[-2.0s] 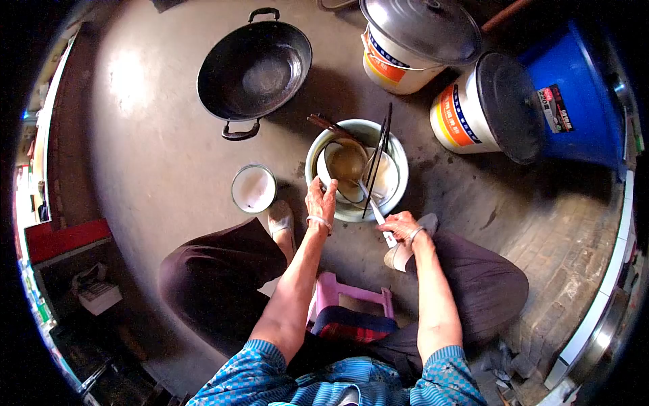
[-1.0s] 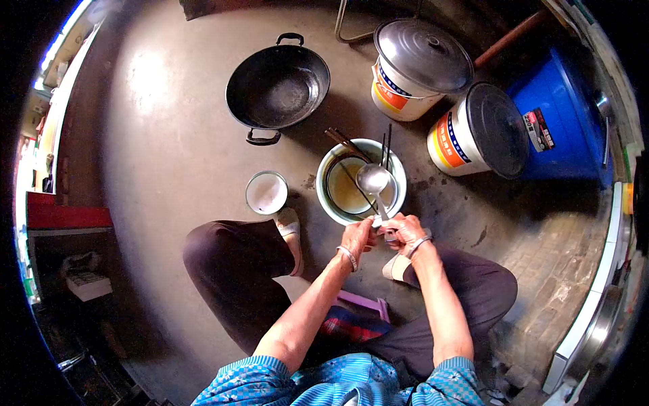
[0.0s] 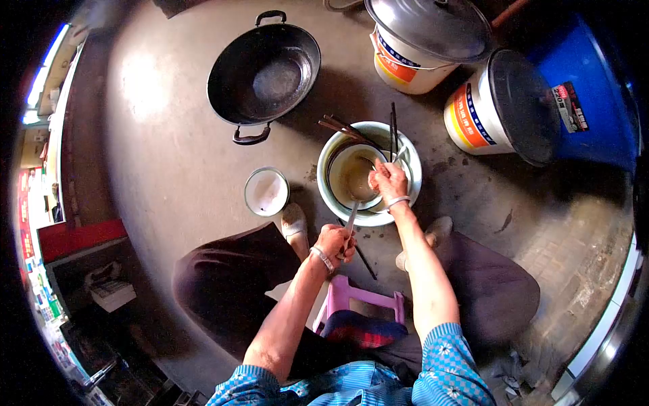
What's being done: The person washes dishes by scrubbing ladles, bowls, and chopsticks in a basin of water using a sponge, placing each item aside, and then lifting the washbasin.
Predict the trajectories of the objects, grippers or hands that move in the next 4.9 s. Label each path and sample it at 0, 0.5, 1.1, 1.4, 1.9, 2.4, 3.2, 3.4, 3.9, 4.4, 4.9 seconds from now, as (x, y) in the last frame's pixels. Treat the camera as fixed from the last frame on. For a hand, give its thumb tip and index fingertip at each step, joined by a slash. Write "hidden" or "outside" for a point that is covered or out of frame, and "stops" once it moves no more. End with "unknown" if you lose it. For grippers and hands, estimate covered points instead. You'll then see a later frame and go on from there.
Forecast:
long steel ladle: (355, 207) (354, 202) (353, 218) (340, 206) (348, 221) (353, 220) (365, 210) (350, 209) (338, 208) (349, 199) (350, 196)
reddish scrubbing sponge: (374, 181) (365, 186) (359, 196) (370, 190) hidden hidden (393, 181) (385, 189) (392, 195) (386, 195) (358, 184)
left hand: (351, 232)/(355, 235) (352, 231)/(357, 233) (355, 242)/(355, 250) (341, 236)/(339, 241) (348, 262)/(335, 261) (347, 267)/(335, 265) (349, 264)/(337, 266) (343, 256)/(333, 260) (341, 232)/(350, 244) (350, 230)/(356, 244) (348, 246)/(336, 250)
right hand: (375, 170)/(377, 174) (370, 192)/(371, 189) (363, 202)/(361, 196) (372, 189)/(370, 188) (354, 194)/(348, 187) (375, 167)/(379, 155) (389, 156)/(385, 163) (385, 172)/(382, 179) (395, 183)/(393, 190) (387, 188)/(386, 191) (357, 207)/(352, 214)

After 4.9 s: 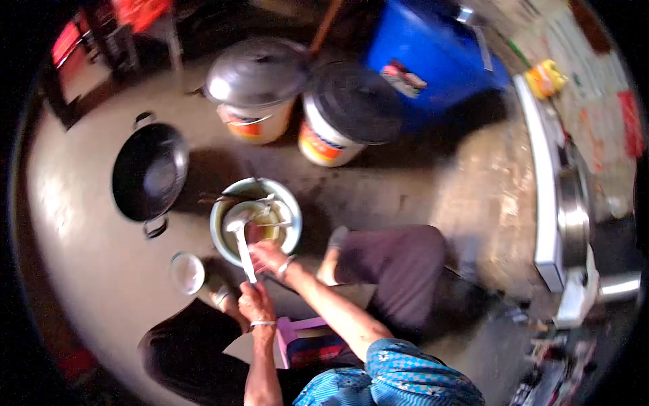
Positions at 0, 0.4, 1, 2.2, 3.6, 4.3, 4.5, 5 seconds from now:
long steel ladle: (242, 242) (265, 217) (295, 209) (196, 249) (194, 286) (186, 277) (181, 284) (181, 284)
reddish scrubbing sponge: (253, 232) (253, 232) (253, 232) (253, 232) (253, 232) (249, 235) (260, 212) (267, 230)
left hand: (259, 281)/(253, 288) (306, 284)/(278, 267) (313, 290)/(300, 276) (202, 255)/(202, 258) (186, 288)/(182, 292) (186, 270)/(183, 264) (217, 269)/(215, 259) (233, 231)/(228, 218)
right hand: (250, 248)/(249, 255) (275, 251)/(279, 252) (313, 251)/(312, 244) (235, 277)/(237, 279) (262, 289)/(267, 287) (255, 231)/(251, 229) (260, 210)/(256, 208) (271, 228)/(270, 227)

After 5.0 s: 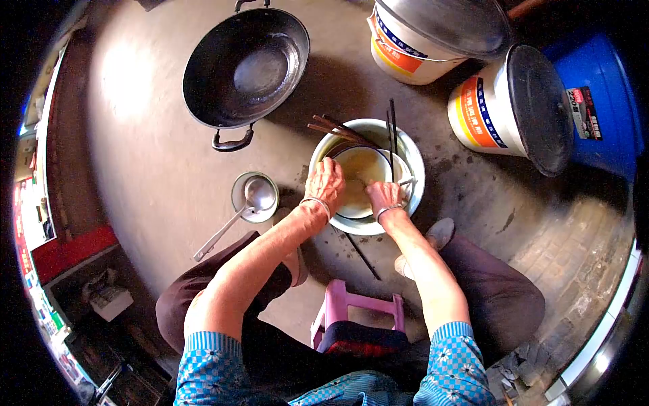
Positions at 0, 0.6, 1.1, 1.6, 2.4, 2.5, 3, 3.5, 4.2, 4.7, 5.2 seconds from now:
reddish scrubbing sponge: (372, 191) (385, 186) (405, 169) (403, 172) (376, 196) (369, 201) hidden hidden hidden hidden hidden
small metal spoons: (405, 182) (377, 179) (394, 162) (396, 168) (403, 177) stops
left hand: (334, 183)/(334, 164) (335, 180)/(331, 168) (336, 192)/(331, 182) (346, 198)/(338, 176) (360, 177)/(349, 182) (364, 182)/(348, 177) (357, 172)/(347, 187) (354, 171)/(356, 185) (351, 171)/(352, 190) (352, 169)/(352, 189) (364, 177)/(349, 190)
right hand: (380, 192)/(379, 191) (380, 183)/(382, 180) (397, 164)/(398, 167) (402, 175)/(407, 171) (378, 216)/(380, 203) (368, 219)/(371, 212) (368, 209)/(368, 210) (371, 225)/(356, 211) (380, 225)/(370, 211) (378, 224)/(371, 216) (375, 224)/(373, 219)

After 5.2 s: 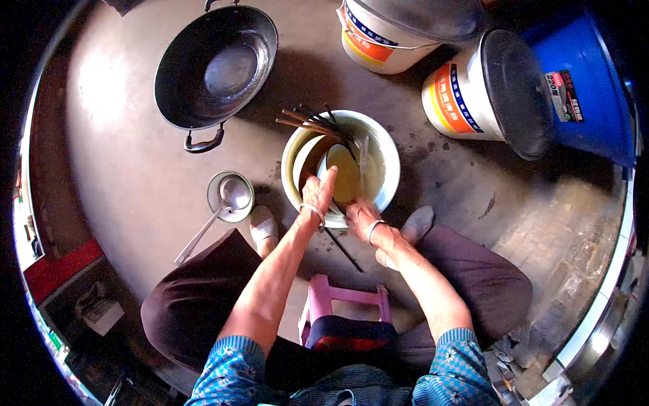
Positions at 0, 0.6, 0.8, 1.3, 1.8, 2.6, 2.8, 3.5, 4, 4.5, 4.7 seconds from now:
reddish scrubbing sponge: hidden hidden hidden hidden hidden (409, 217) hidden hidden hidden (383, 265) (394, 242)
white enamel bowl with blue rim: (341, 175) (343, 176) (341, 173) (342, 173) (342, 173) (359, 225) (358, 257) (360, 305) (360, 249) (352, 210) (334, 194)
left hand: (337, 169)/(323, 183) (324, 163)/(324, 180) (343, 178)/(325, 184) (345, 178)/(326, 184) (341, 178)/(326, 180) (360, 219)/(314, 165) (367, 228)/(324, 178) (352, 293)/(271, 198) (292, 264)/(288, 165) (283, 201)/(312, 174) (268, 183)/(298, 160)
right hand: (352, 216)/(349, 211) (359, 211)/(356, 208) (343, 209)/(346, 210) (350, 214)/(350, 215) (352, 216)/(351, 213) (421, 221)/(408, 210) (371, 267)/(340, 244) (395, 240)/(367, 223) (418, 212)/(413, 194) (381, 229)/(376, 229) (414, 199)/(393, 229)

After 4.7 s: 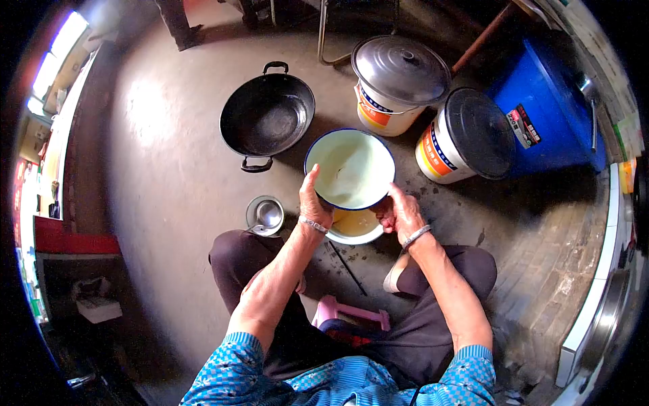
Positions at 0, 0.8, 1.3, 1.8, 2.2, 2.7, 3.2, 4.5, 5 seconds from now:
reddish scrubbing sponge: (383, 211) (376, 189) (404, 198) (404, 191) (408, 191) (417, 192) (429, 187) (448, 188) (434, 187)
white enamel bowl with blue rim: (350, 168) (371, 212) (260, 213) stops
black chopstick: (347, 266) (347, 266) (347, 266) (347, 266) (347, 266) (347, 266) (349, 270) (363, 204) (359, 169)
left hand: (317, 167)/(331, 164) (366, 207)/(349, 184) (254, 231)/(257, 229) (263, 234)/(264, 231) (261, 235)/(269, 238) (324, 238)/(322, 241) (345, 255)/(338, 259) (364, 213)/(364, 205) (342, 206)/(344, 188)
right hand: (392, 181)/(383, 205) (372, 193)/(368, 183) (409, 188)/(407, 180) (407, 183)/(407, 174) (413, 183)/(411, 174) (421, 183)/(419, 175) (436, 179)/(434, 173) (455, 180)/(451, 173) (441, 179)/(438, 174)

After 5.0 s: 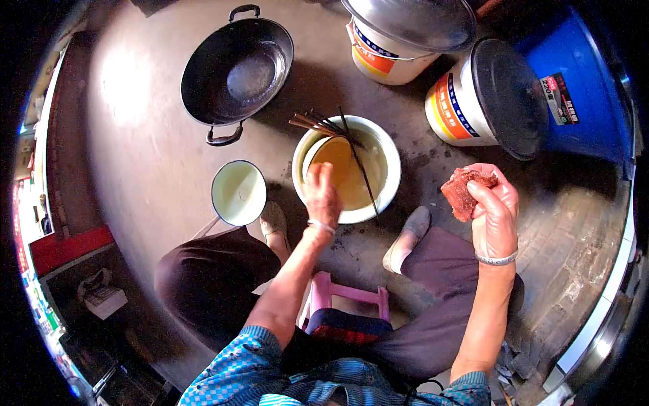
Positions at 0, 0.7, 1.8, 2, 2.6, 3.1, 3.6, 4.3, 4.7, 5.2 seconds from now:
reddish scrubbing sponge: (462, 192) (338, 172) (337, 190) (332, 181) (340, 192) (339, 188) (345, 198) hidden hidden hidden
white enamel bowl with dark rim: (328, 160) (332, 162) (331, 170) (330, 170) (333, 164) (333, 164) (338, 175) (342, 174) (343, 176) (343, 181)
left hand: (330, 186)/(331, 164) (328, 169)/(311, 158) (330, 161)/(307, 158) (330, 160)/(310, 157) (335, 164)/(306, 152) (330, 160)/(304, 152) (326, 162)/(309, 161) (327, 169)/(323, 169) stops
right hand: (474, 183)/(470, 172) (340, 175)/(337, 169) (336, 191)/(329, 181) (328, 174)/(321, 169) (342, 203)/(335, 192) (341, 192)/(334, 184) (347, 202)/(343, 198) (332, 196)/(331, 195) (356, 204)/(352, 202) (355, 194)/(352, 187)

